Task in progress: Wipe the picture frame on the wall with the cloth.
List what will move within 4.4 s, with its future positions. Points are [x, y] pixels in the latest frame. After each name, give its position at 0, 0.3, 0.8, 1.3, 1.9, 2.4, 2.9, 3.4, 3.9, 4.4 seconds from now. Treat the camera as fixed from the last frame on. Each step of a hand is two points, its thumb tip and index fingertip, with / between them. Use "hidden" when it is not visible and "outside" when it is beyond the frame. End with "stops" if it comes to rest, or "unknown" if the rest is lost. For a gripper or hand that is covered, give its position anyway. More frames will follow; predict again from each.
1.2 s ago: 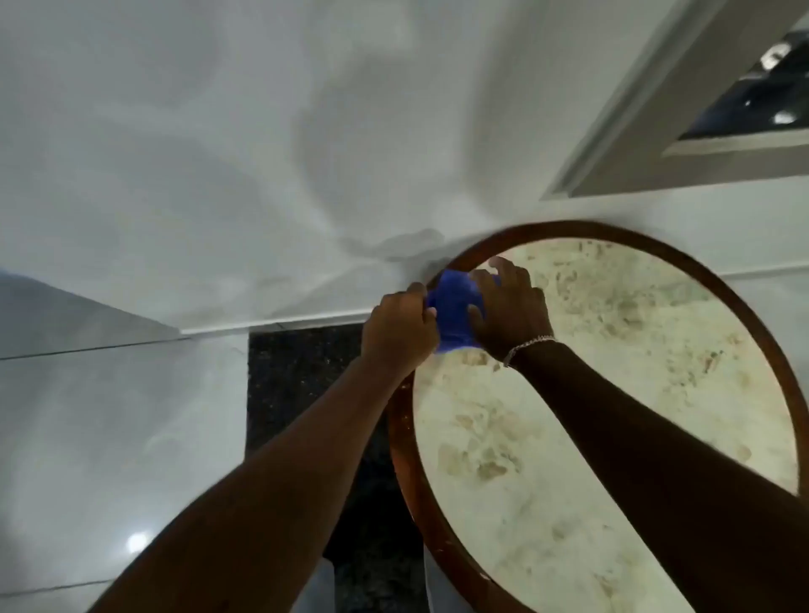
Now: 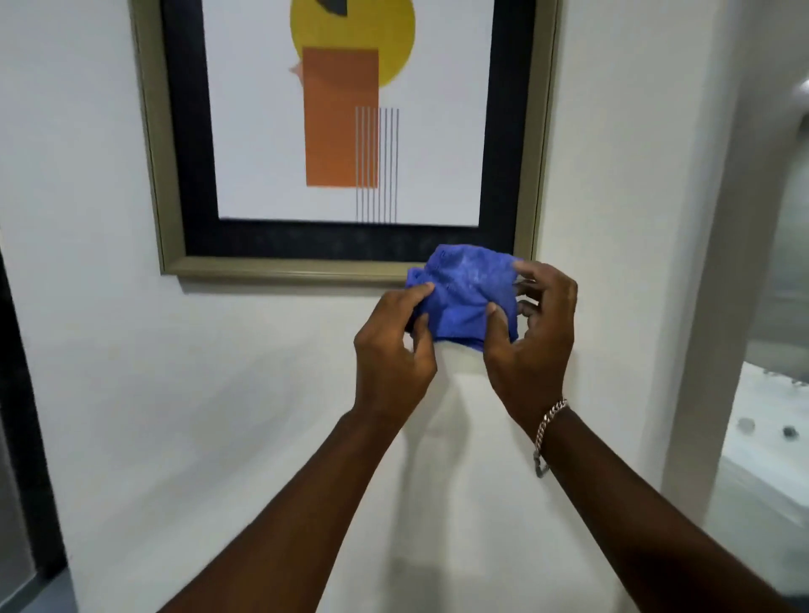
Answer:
blue cloth: [464, 294] [459, 255] [453, 265] [412, 258] [392, 256] [370, 262] [323, 258] [306, 250] [293, 262] [359, 258]
left hand: [421, 318]/[424, 290] [432, 271]/[436, 246] [364, 172]/[365, 113] [354, 176]/[355, 103] [305, 181]/[307, 103] [299, 161]/[294, 73] [295, 165]/[294, 81] [295, 144]/[289, 57] stops
right hand: [499, 306]/[518, 268] [462, 269]/[460, 249] [416, 287]/[438, 258] [368, 271]/[396, 247] [348, 263]/[383, 244] [340, 261]/[364, 243] [298, 262]/[319, 242] [276, 242]/[297, 233] [279, 261]/[298, 253] [341, 248]/[359, 250]

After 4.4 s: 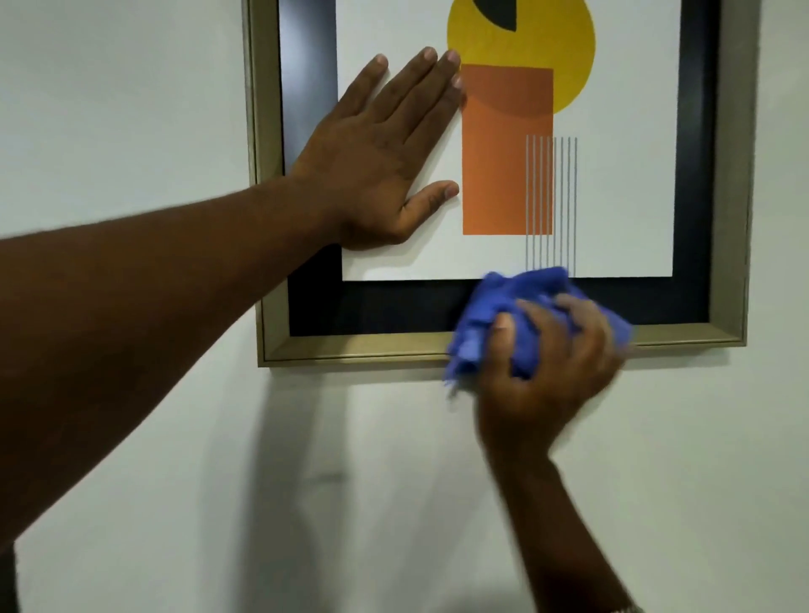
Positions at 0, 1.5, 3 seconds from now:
blue cloth: [533, 325] [382, 332] [798, 456]
left hand: [451, 181]/[452, 70] [448, 180]/[453, 77] [755, 446]/[733, 414]
right hand: [512, 314]/[522, 314] [374, 352]/[387, 311] outside

